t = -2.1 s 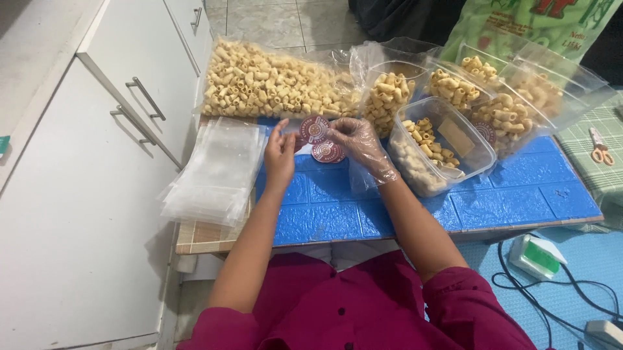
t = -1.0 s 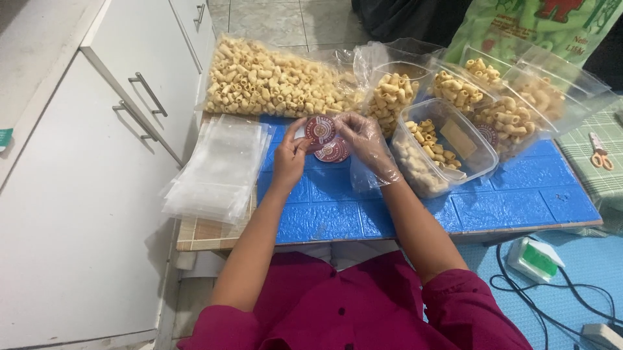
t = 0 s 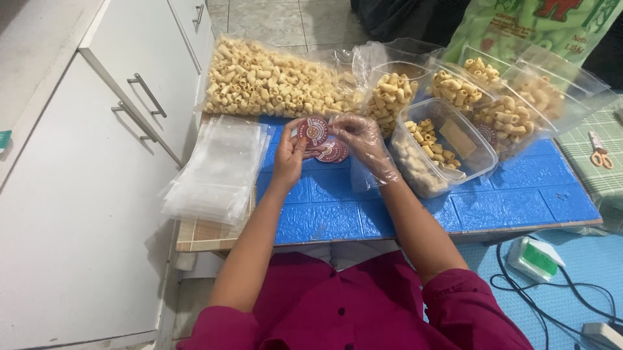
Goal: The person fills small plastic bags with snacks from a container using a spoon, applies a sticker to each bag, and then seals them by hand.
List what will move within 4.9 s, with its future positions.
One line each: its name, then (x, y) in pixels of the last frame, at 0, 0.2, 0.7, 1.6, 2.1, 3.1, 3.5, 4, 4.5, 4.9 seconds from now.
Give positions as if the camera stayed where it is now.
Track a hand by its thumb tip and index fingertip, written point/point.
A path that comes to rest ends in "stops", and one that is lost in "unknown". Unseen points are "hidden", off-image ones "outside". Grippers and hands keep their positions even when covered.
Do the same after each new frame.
round maroon sticker label: (312, 130) (312, 131) (313, 133) (309, 138) (311, 132) (309, 136) (308, 132) (381, 85) (320, 124) (361, 78)
small zip bag filled with snacks: (390, 99) (390, 99) (390, 99) (390, 99) (390, 99) (390, 99) (390, 99) (384, 104) (328, 135) (332, 132)
left hand: (302, 137)/(301, 119) (304, 138)/(300, 120) (306, 142)/(304, 125) (313, 144)/(311, 129) (308, 138)/(303, 127) (313, 142)/(308, 131) (311, 141)/(306, 134) (324, 148)/(322, 151) (332, 162)/(317, 129) (331, 161)/(322, 135)
right hand: (323, 131)/(326, 123) (324, 132)/(325, 126) (325, 134)/(326, 126) (321, 141)/(325, 138) (326, 132)/(326, 133) (319, 135)/(326, 135) (321, 138)/(335, 105) (405, 76)/(396, 81) (340, 107)/(335, 111) (376, 57)/(369, 65)

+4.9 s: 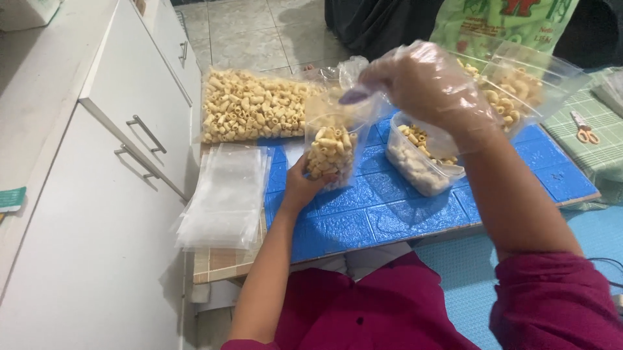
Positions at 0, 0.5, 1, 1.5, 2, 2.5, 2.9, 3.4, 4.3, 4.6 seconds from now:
round maroon sticker label: (356, 95) (344, 141) (342, 148) (341, 160) (339, 165) hidden hidden hidden hidden hidden
small zip bag filled with snacks: (332, 148) (335, 156) (335, 159) (332, 159) (332, 159) (331, 163) (330, 165) (330, 163) (335, 155) (333, 156)
left hand: (335, 175)/(322, 151) (336, 177)/(324, 155) (340, 178)/(322, 154) (344, 178)/(324, 151) (344, 179)/(323, 152) (345, 184)/(326, 154) (343, 184)/(325, 154) (345, 184)/(324, 152) (340, 178)/(323, 147) (344, 169)/(313, 119)
right hand: (368, 75)/(362, 82) (342, 129)/(352, 132) (344, 147)/(341, 144) (341, 160)/(344, 149) (347, 150)/(345, 148) (334, 146)/(347, 139) (332, 133)/(344, 129) (344, 166)/(337, 160) (376, 98)/(368, 85) (356, 156)/(358, 143)

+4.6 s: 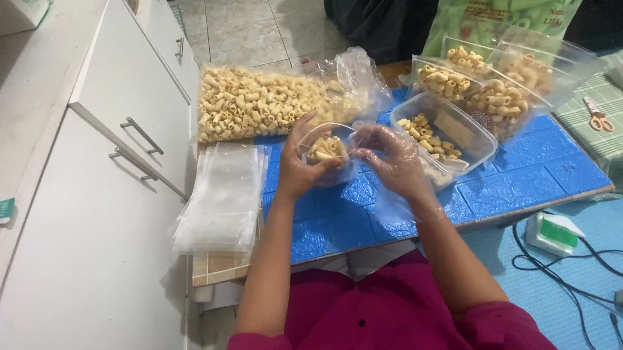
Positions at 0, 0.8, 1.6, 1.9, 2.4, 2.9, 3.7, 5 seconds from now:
small zip bag filled with snacks: (329, 154) (339, 162) (338, 167) (338, 167) (339, 166) (341, 167) (338, 166) (343, 167)
left hand: (341, 166)/(308, 115) (348, 154)/(335, 138) (350, 155)/(338, 143) (348, 154)/(337, 144) (344, 153)/(335, 151) (345, 149)/(338, 148) (336, 145)/(326, 151) (331, 149)/(328, 150)
right hand: (353, 154)/(355, 139) (359, 142)/(364, 142) (347, 153)/(361, 131) (346, 149)/(364, 126) (346, 146)/(363, 126) (339, 148)/(360, 112) (336, 148)/(353, 110) (343, 149)/(356, 120)

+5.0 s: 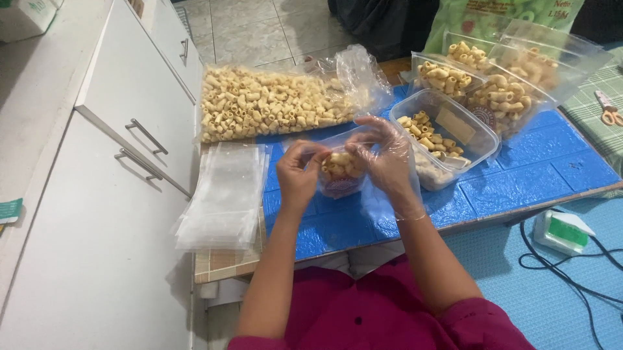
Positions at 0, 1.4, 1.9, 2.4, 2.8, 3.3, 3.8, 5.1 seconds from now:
round maroon sticker label: (341, 187) (341, 190) (418, 173) (488, 158) (546, 145) (533, 136) stops
small zip bag filled with snacks: (341, 167) (345, 170) (352, 188) outside (566, 133) (554, 124) stops
empty clear zip bag: hidden hidden hidden hidden hidden hidden (225, 195) (234, 184)
left hand: (329, 149)/(326, 151) (332, 151)/(326, 149) (276, 162)/(321, 143) (340, 213)/(332, 185) (339, 213)/(332, 191) (338, 213)/(331, 191) (340, 216)/(330, 192) (226, 209)/(231, 213)
right hand: (341, 149)/(354, 120) (358, 149)/(363, 119) (341, 207)/(354, 170) (621, 156)/outside (560, 139)/(595, 117) (540, 143)/(590, 125) (412, 211)/(410, 204) (361, 201)/(362, 181)

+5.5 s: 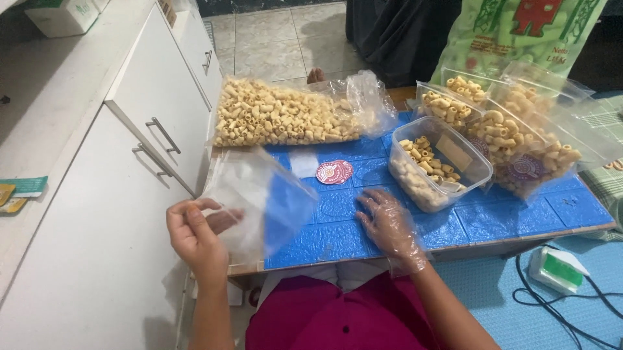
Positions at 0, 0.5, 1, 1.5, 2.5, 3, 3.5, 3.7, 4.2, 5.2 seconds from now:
empty clear zip bag: (261, 202) (352, 248) (349, 240) (349, 244) (351, 253) (351, 254) (375, 226) (359, 216) (320, 206) (333, 192)
left hand: (193, 207)/(204, 204) (328, 194)/(326, 191) (317, 201)/(311, 196) (322, 213)/(308, 198) (326, 213)/(327, 208) (323, 209)/(320, 212) (332, 259)/(322, 219) (327, 246)/(324, 230) (263, 209)/(269, 202) (290, 215)/(274, 193)
right hand: (357, 214)/(356, 199) (390, 226)/(355, 204) (361, 221)/(359, 203) (357, 222)/(354, 203) (340, 222)/(334, 197) (342, 221)/(356, 215) (386, 205)/(395, 209) (397, 204)/(406, 199) (360, 210)/(372, 219) (383, 213)/(376, 224)

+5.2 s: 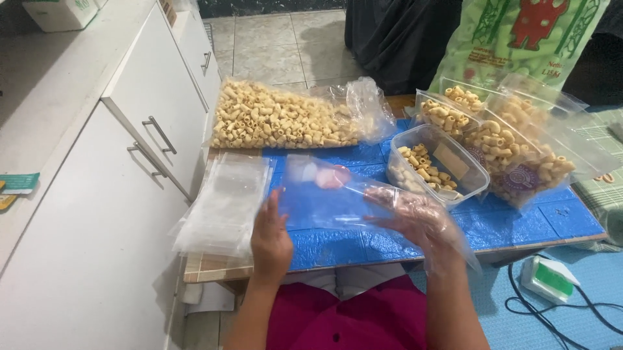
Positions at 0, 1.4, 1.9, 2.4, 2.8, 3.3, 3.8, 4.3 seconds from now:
empty clear zip bag: (336, 194) (345, 191) (350, 190) stops
spoon: (447, 194) (447, 194) (447, 194) (436, 180) (429, 173) (442, 161) (419, 163) (410, 164)
left hand: (291, 216)/(276, 193) (368, 206)/(354, 158) (379, 203)/(363, 161) (380, 205)/(365, 165) (381, 205)/(362, 163) (384, 205)/(360, 166) (383, 203)/(355, 163) (382, 202)/(355, 163)
right hand: (387, 217)/(380, 227) (453, 183)/(463, 182) (452, 179)/(455, 177) (455, 180)/(464, 183) (437, 180)/(441, 180) (454, 167)/(457, 166) (439, 174)/(443, 167) (426, 174)/(431, 171)

